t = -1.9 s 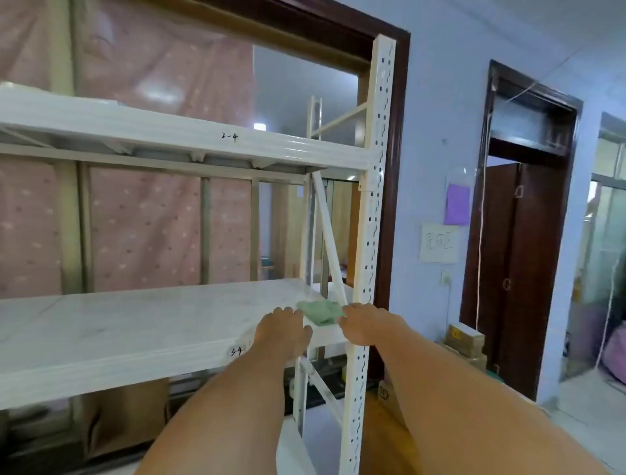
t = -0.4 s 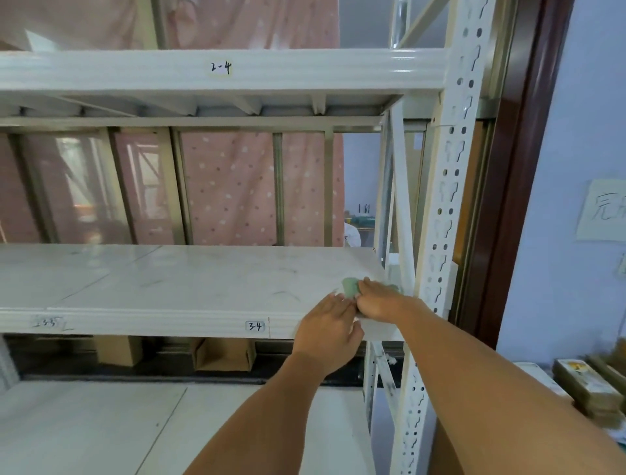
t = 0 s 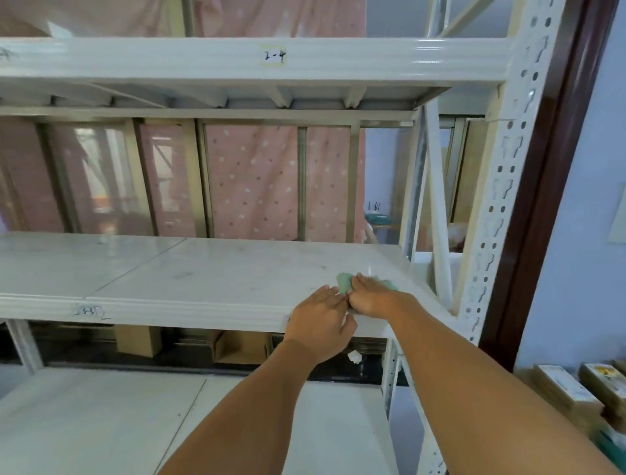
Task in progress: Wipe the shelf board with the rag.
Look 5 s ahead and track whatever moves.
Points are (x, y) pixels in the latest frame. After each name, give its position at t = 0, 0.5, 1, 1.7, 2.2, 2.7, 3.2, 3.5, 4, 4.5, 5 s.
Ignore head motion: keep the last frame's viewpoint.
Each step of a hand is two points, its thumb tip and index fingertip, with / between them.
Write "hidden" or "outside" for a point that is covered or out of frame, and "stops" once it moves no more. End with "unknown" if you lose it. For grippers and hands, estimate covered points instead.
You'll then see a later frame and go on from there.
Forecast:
green rag: (352, 283) (253, 281) (152, 277) (78, 273) (21, 268) outside outside outside outside outside outside
left hand: (352, 314)/(351, 298) (235, 312)/(244, 297) (117, 309)/(132, 295) (19, 306)/(42, 295) outside outside outside outside outside outside outside
right hand: (349, 296)/(356, 273) (244, 294)/(260, 272) (137, 290)/(163, 268) (54, 284)/(88, 264) outside/(35, 260) outside outside outside outside outside outside

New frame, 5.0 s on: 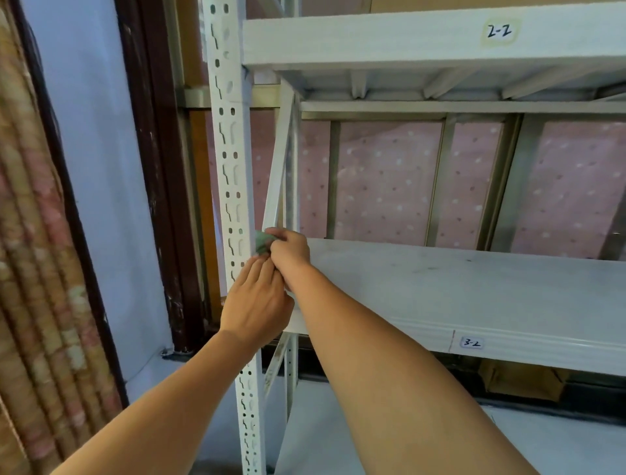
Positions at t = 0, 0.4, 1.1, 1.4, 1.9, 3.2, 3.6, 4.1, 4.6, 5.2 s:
green rag: (263, 241) (277, 240) (284, 248) (291, 250) (302, 262) hidden (347, 262) (445, 271) (544, 283) outside
left hand: (278, 292)/(273, 269) (304, 275)/(301, 270) (300, 267)/(298, 272) (289, 264)/(293, 260) (297, 264)/(302, 260) (327, 245)/(312, 253) (388, 257)/(368, 256) (496, 268)/(460, 265) (610, 277)/(555, 275) outside
right hand: (275, 251)/(260, 235) (287, 238)/(280, 234) (286, 253)/(292, 247) (295, 255)/(293, 260) (305, 260)/(310, 243) (476, 253)/(477, 262) (468, 267)/(471, 258) (565, 270)/(561, 263) outside outside

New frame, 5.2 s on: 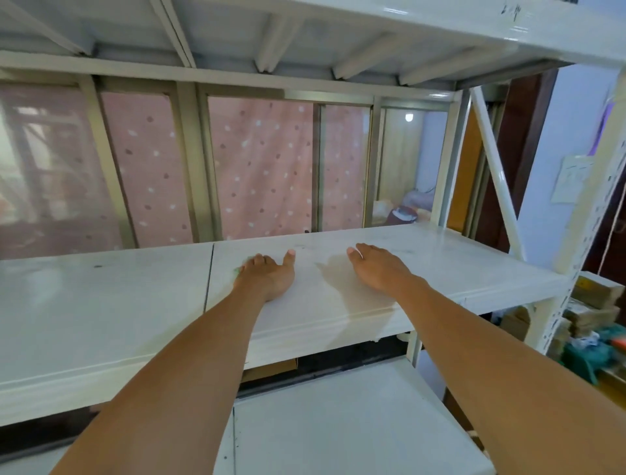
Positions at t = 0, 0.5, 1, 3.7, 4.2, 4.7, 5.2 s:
green rag: (241, 270) (309, 261) (355, 256) hidden hidden (446, 225) (450, 224)
left hand: (292, 253)/(262, 256) (359, 252)/(325, 249) (402, 247)/(368, 245) unknown
right hand: (352, 248)/(360, 245) (392, 238)/(396, 234) (438, 239)/(437, 230) (472, 201)/(460, 207) (459, 211)/(448, 217) (451, 231)/(449, 229) (456, 220)/(451, 219)

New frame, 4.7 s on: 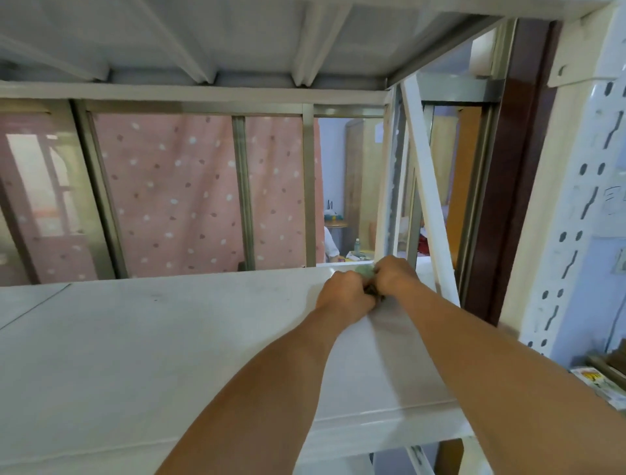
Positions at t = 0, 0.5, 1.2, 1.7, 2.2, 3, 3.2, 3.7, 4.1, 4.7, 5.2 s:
green rag: (366, 276) (372, 275) (366, 275) (340, 280) (247, 286) (100, 300) (80, 300) (37, 305) (18, 301) outside outside
left hand: (370, 295)/(365, 298) (386, 301)/(391, 306) (374, 304)/(372, 316) (308, 303)/(303, 311) (102, 333)/(114, 341) outside outside outside outside outside outside
right hand: (374, 285)/(378, 280) (387, 268)/(385, 265) (374, 282)/(369, 265) (344, 282)/(347, 273) (242, 289)/(257, 275) (87, 303)/(121, 285) (72, 300)/(104, 284) (26, 305)/(62, 289) (6, 303)/(38, 287) outside outside

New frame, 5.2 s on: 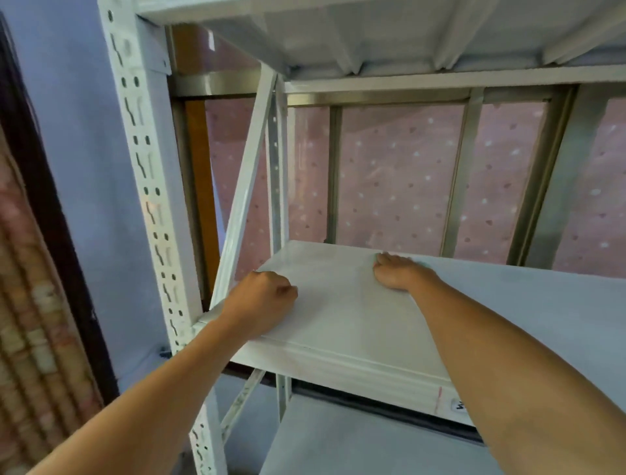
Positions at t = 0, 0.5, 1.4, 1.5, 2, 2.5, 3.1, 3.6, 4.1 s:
green rag: (416, 263) (334, 251) (257, 260) (255, 251) (283, 252) (292, 250) (358, 254) (428, 261) (507, 266)
left hand: (289, 286)/(285, 304) (274, 286)/(271, 303) (272, 287)/(266, 302) (273, 286)/(264, 303) (276, 284)/(271, 301) (274, 285)/(266, 303) (311, 280)/(301, 294) (473, 294)/(461, 293) (558, 297)/(543, 290)
right hand: (379, 260)/(383, 252) (306, 252)/(313, 243) (258, 252)/(241, 248) (260, 243)/(246, 236) (287, 238)/(279, 235) (305, 239)/(305, 237) (376, 243)/(372, 242) (448, 256)/(444, 260) (525, 264)/(519, 267)

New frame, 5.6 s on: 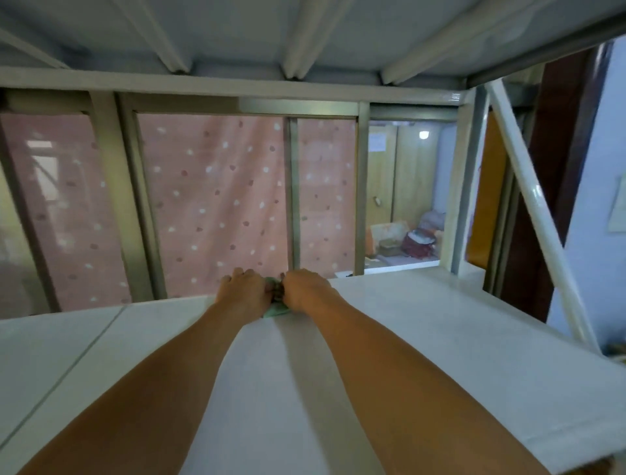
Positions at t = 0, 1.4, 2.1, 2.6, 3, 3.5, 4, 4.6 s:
green rag: (275, 299) (471, 288) (495, 319) (578, 370) outside (536, 346) (466, 303) (417, 272)
left hand: (270, 289)/(266, 294) (469, 275)/(462, 284) (481, 301)/(479, 311) (555, 348)/(546, 354) outside/(624, 407) (529, 332)/(522, 343) (460, 295)/(456, 301) (414, 271)/(409, 281)
right hand: (291, 292)/(292, 288) (484, 286)/(480, 282) (503, 308)/(502, 309) (562, 340)/(582, 354) (615, 370)/outside (554, 346)/(551, 357) (477, 311)/(471, 308) (423, 277)/(417, 267)

